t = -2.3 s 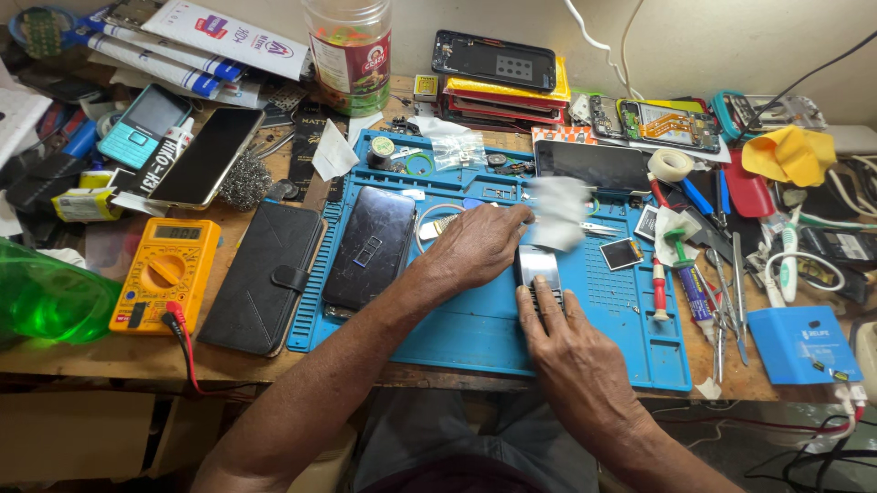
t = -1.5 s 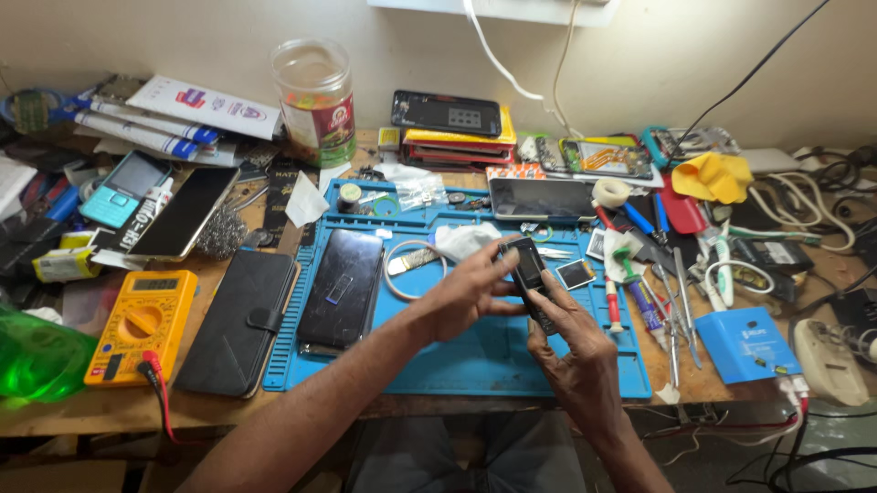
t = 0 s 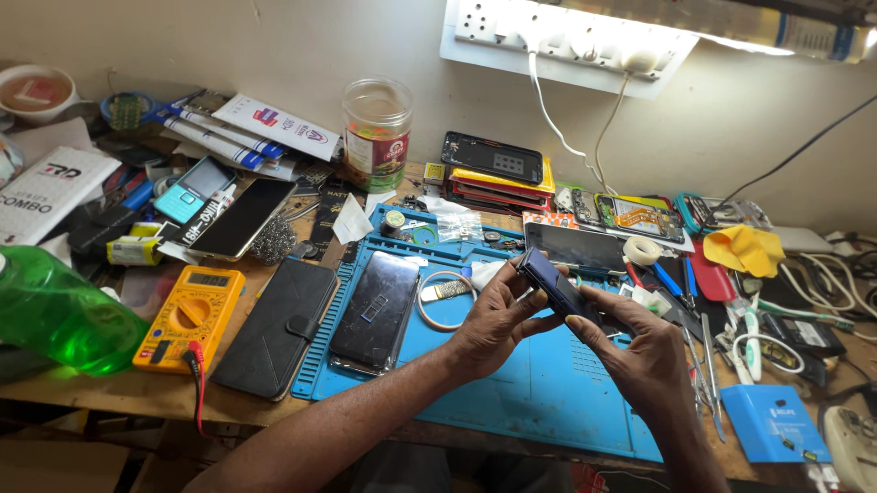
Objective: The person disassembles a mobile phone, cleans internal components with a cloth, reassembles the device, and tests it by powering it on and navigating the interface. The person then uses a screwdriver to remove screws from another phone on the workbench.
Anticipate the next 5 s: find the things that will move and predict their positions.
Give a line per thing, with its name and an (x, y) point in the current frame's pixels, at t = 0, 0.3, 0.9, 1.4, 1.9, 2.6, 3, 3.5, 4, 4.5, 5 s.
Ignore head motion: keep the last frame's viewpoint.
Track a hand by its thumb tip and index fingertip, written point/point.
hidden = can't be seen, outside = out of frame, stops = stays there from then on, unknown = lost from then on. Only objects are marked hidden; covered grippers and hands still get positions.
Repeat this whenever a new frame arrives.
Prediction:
black keypad phone: (559, 288) (558, 288) (557, 284) (556, 283) (554, 282) (554, 276) (550, 276) (549, 275) (543, 277) (554, 297) (573, 308)
left hand: (542, 296)/(545, 262) (543, 293)/(546, 262) (541, 291)/(545, 258) (541, 290)/(544, 255) (540, 290)/(543, 255) (537, 289)/(542, 253) (537, 286)/(537, 248) (537, 287)/(539, 252) (534, 289)/(538, 252) (551, 302)/(556, 284) (558, 311)/(566, 292)
right hand: (570, 326)/(584, 288) (577, 320)/(585, 287) (571, 320)/(583, 285) (570, 318)/(582, 286) (569, 319)/(581, 287) (567, 315)/(581, 282) (568, 315)/(581, 282) (563, 311)/(576, 279) (558, 317)/(567, 283) (564, 312)/(587, 280) (578, 323)/(589, 297)

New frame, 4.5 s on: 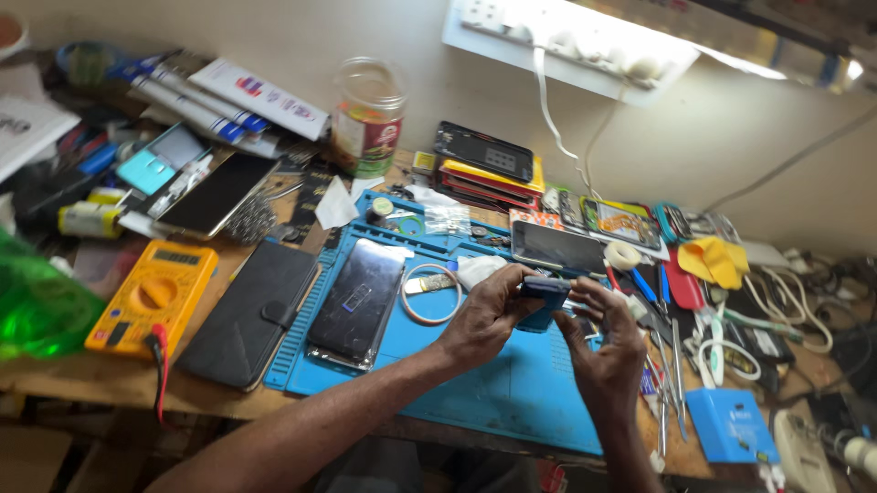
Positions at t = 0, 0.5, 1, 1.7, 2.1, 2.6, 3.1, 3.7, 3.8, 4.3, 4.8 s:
black keypad phone: (541, 299) (559, 311) (554, 303) (554, 312) (523, 328) (524, 330) (549, 314) (537, 327) stops
left hand: (538, 304)/(544, 286) (544, 313)/(553, 294) (544, 312)/(550, 301) (533, 302)/(549, 296) (537, 295)/(542, 307) (549, 293)/(546, 302) (523, 280)/(531, 281) (537, 289)/(547, 287) (542, 302)/(553, 294) (541, 302)/(552, 302) (539, 291)/(542, 294)
right hand: (551, 315)/(575, 283) (564, 326)/(576, 300) (542, 338)/(542, 317) (588, 312)/(582, 292) (552, 326)/(546, 310) (549, 329)/(544, 312) (584, 335)/(565, 328) (557, 335)/(539, 321) (556, 333)/(546, 315) (569, 322)/(562, 304) (555, 314)/(546, 299)

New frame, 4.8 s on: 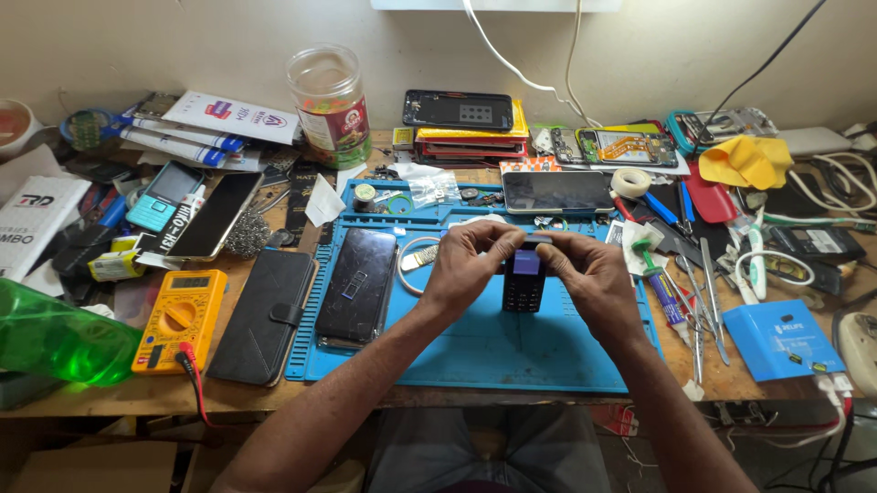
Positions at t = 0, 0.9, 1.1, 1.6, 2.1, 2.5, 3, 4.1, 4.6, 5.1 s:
black keypad phone: (525, 277) (510, 180) (503, 174) (500, 176) (501, 178) (503, 182) stops
left hand: (518, 234)/(525, 237) (493, 182)/(506, 178) (485, 173)/(496, 166) (482, 175)/(494, 165) (487, 189)/(494, 168) (490, 195)/(494, 171) (491, 194)/(495, 174) (509, 231)/(484, 131) stops
right hand: (541, 253)/(533, 241) (536, 175)/(513, 184) (525, 185)/(503, 182) (515, 194)/(500, 188) stops

